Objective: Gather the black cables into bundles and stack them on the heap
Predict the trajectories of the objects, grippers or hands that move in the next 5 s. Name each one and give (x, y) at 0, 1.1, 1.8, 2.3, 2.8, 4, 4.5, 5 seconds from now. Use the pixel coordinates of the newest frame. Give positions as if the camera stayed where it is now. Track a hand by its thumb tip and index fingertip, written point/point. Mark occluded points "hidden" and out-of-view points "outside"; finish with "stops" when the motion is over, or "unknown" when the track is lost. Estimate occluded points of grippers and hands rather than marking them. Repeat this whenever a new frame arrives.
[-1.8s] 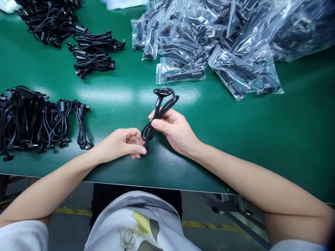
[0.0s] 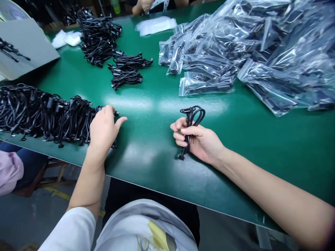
coiled black cable bundle: (189, 128) (175, 137) (182, 136) (181, 130) (180, 133) (172, 145) stops
coiled black cable: (113, 125) (156, 143) (163, 136) (167, 139) (165, 141) (156, 141) (156, 140) (160, 144)
left hand: (126, 118)/(118, 112) (148, 128)/(149, 120) (145, 124)/(141, 119) (145, 125)/(151, 116) (145, 125)/(150, 117) (154, 132)/(148, 126) (153, 130)/(147, 126) (154, 131)/(150, 127)
right hand: (179, 132)/(180, 129) (156, 144)/(156, 141) (164, 141)/(158, 140) (167, 137)/(160, 145) (165, 142)/(159, 147) (156, 148)/(160, 150) (157, 148)/(161, 151) (155, 148)/(155, 147)

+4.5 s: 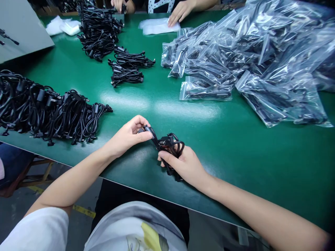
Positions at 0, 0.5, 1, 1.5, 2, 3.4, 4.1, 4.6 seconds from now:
coiled black cable bundle: (174, 150) (174, 150) (193, 132) (197, 133) (200, 135) (189, 142) (176, 145) (179, 146)
coiled black cable: (158, 144) (161, 147) (182, 130) (184, 131) (184, 132) hidden hidden hidden
coiled black cable: hidden hidden hidden hidden hidden (165, 130) (155, 139) (152, 144)
left hand: (154, 133)/(148, 128) (156, 134)/(151, 129) (167, 159)/(159, 153) (165, 152)/(163, 153) (164, 152)/(164, 152) (163, 132)/(162, 125) (155, 132)/(150, 133) (155, 135)/(154, 133)
right hand: (157, 152)/(161, 155) (156, 152)/(155, 150) (177, 131)/(176, 129) (179, 132)/(179, 128) (178, 137)/(179, 132) (168, 143)/(164, 134) (173, 148)/(169, 153) (171, 149)/(176, 157)

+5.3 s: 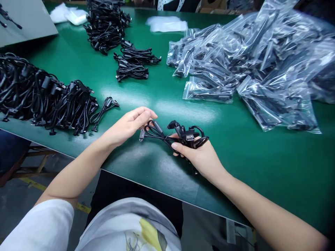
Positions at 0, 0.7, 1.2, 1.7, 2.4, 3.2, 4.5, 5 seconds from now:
coiled black cable bundle: (189, 141) (187, 143) (185, 151) (181, 154) (187, 137) (200, 135) (187, 138) (187, 142)
coiled black cable: (162, 136) (170, 133) (167, 145) (166, 149) (176, 128) (191, 125) hidden hidden
coiled black cable: (103, 111) (103, 111) (103, 111) (103, 111) hidden hidden (118, 112) (165, 135)
left hand: (155, 112)/(156, 121) (157, 118)/(159, 113) (156, 119)/(161, 122) (158, 121)/(163, 124) (177, 171)/(166, 162) (172, 156)/(167, 155) (120, 112)/(119, 102) (164, 130)/(162, 117)
right hand: (170, 143)/(169, 139) (170, 143)/(167, 145) (174, 155)/(166, 159) (168, 152)/(162, 159) (175, 137)/(175, 133) (186, 135)/(185, 129) (170, 135)/(177, 137) (170, 142)/(169, 144)

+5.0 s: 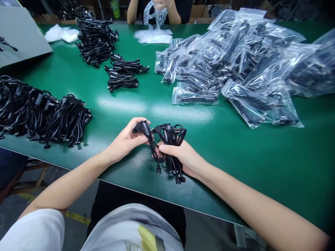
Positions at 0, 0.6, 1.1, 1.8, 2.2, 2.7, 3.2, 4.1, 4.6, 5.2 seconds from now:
coiled black cable bundle: (173, 146) (173, 147) (173, 147) (175, 149) (173, 151) (170, 150) (169, 149) (169, 148) (179, 138) (176, 138)
coiled black cable: (151, 142) (150, 140) (150, 136) (151, 139) (148, 144) (147, 143) (146, 142) (150, 143) (164, 129) (162, 128)
left hand: (151, 137)/(149, 124) (142, 131)/(142, 124) (142, 135)/(141, 125) (141, 134)/(141, 124) (144, 143)/(148, 133) (145, 139)/(141, 130) (144, 135)/(143, 128) (149, 135)/(147, 127) (160, 158)/(155, 156) (158, 160)/(150, 154)
right hand: (157, 148)/(158, 149) (155, 153)/(163, 151) (156, 150)/(164, 152) (155, 154)/(164, 154) (154, 157)/(161, 156) (153, 156)/(162, 157) (152, 155)/(160, 157) (153, 150)/(158, 148) (164, 135)/(166, 132) (164, 133)/(166, 131)

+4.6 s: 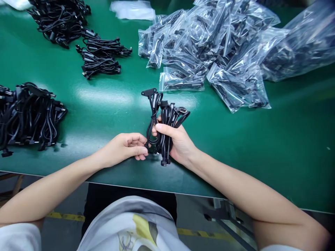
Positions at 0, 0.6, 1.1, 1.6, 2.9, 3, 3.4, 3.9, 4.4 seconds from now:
coiled black cable bundle: (169, 127) (166, 128) (167, 129) (152, 120) (99, 53) (96, 51) (99, 44) stops
coiled black cable: hidden hidden hidden hidden hidden hidden hidden (48, 132) (124, 120)
left hand: (150, 151)/(146, 149) (149, 152)/(140, 147) (147, 151)/(138, 147) (147, 166)/(143, 159) (140, 163)/(146, 156) (142, 163)/(146, 155) outside/(15, 117) outside (108, 137)/(118, 139)
right hand: (154, 125)/(155, 122) (154, 124)/(155, 121) (153, 131)/(154, 128) (132, 130)/(134, 127) (87, 64)/(84, 38) (85, 62)/(79, 36) (70, 126)/(75, 120) (41, 135)/(54, 130) (100, 125)/(104, 124)

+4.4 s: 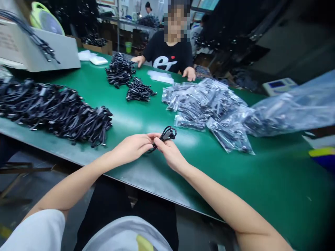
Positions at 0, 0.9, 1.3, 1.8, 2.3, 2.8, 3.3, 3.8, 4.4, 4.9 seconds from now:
coiled black cable: (163, 137) (172, 150) (170, 150) (169, 145) (170, 145) (172, 151) (188, 142) (186, 144) (195, 146) (188, 143)
left hand: (152, 145)/(153, 149) (171, 147)/(169, 146) (170, 146)/(166, 143) (167, 144)/(166, 135) (167, 144)/(167, 136) (167, 145)/(169, 140) (174, 162)/(171, 154) (178, 157)/(174, 159) (175, 152)/(171, 157) (155, 144)/(157, 142)
right hand: (153, 136)/(148, 137) (169, 150)/(167, 154) (167, 151)/(166, 155) (169, 152)/(167, 153) (169, 153)/(167, 153) (172, 151)/(166, 155) (185, 138)/(184, 140) (183, 140)/(182, 140) (185, 147)/(185, 147) (184, 144)/(184, 145)

